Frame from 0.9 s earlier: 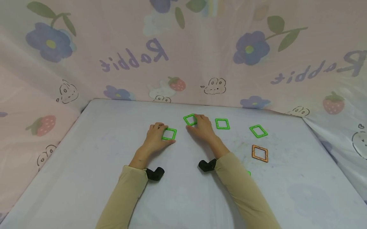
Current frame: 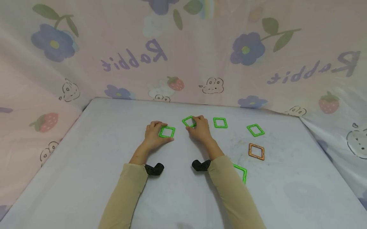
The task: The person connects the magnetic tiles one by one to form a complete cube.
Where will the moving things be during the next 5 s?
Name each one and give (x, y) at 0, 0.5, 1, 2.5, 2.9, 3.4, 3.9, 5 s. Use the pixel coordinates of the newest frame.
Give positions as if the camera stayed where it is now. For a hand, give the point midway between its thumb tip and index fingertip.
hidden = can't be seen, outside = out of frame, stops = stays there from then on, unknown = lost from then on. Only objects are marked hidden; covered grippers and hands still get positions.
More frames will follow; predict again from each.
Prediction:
green square magnetic tile: (167, 132) (167, 133) (168, 133) (175, 134) (177, 135) (181, 135) (184, 135) (187, 135)
green square magnetic tile: (190, 122) (190, 122) (190, 123) (195, 129) (197, 129) (199, 130) (199, 130) (196, 131)
left hand: (171, 132) (170, 133) (168, 132) (176, 134) (178, 134) (182, 134) (185, 134) (188, 134)
right hand: (191, 122) (191, 122) (192, 124) (196, 130) (197, 129) (199, 130) (199, 131) (196, 130)

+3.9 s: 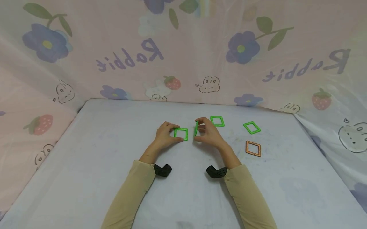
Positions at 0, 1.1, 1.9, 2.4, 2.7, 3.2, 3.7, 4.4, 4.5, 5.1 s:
green square magnetic tile: (181, 134) (184, 134) (185, 134) (185, 135) (185, 135) (186, 136) (187, 137) (189, 140) stops
left hand: (183, 134) (186, 133) (186, 133) (185, 135) (184, 136) (183, 138) (183, 139) (185, 142) (185, 143) (187, 140)

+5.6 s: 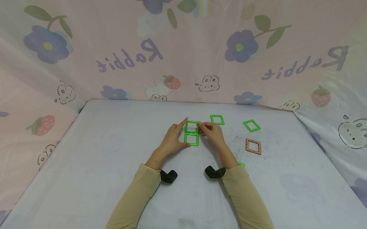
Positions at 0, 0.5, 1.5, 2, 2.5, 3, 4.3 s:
right hand: (199, 124) (200, 124) (218, 118) stops

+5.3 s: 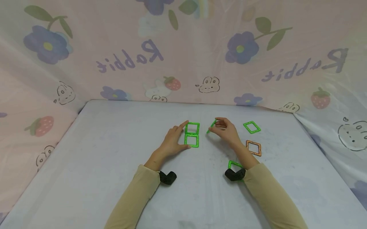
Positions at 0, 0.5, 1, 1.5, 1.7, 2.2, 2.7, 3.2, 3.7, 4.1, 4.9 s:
green square magnetic tile: (212, 127) (208, 130) (205, 134) (203, 136) (203, 137) (201, 137) (200, 136) stops
right hand: (215, 124) (211, 128) (208, 132) (206, 135) (205, 135) (203, 135) (201, 134) (201, 134) (201, 134) (202, 133) (205, 133)

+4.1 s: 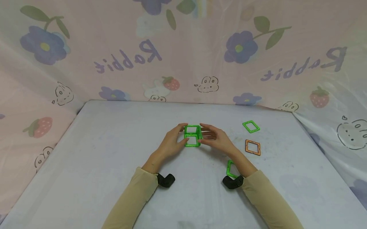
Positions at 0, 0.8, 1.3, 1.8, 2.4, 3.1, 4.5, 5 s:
green square magnetic tile: (192, 129) (191, 130) (191, 131) (190, 134) stops
green square magnetic tile: (199, 135) (199, 134) (200, 133) (199, 132) (197, 131) (195, 130) stops

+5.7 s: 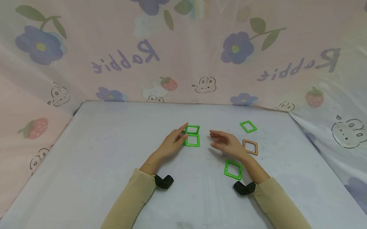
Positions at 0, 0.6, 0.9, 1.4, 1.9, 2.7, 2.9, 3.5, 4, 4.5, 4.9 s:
green square magnetic tile: (233, 170) (233, 170) (233, 170) (233, 170) (233, 170) (232, 166) (230, 163) (224, 156) (218, 148) (212, 142) (207, 139)
right hand: (213, 139) (220, 144) (223, 147) (226, 156) (229, 166) (228, 167) (227, 164) (222, 154) (219, 146) (214, 139) (211, 137)

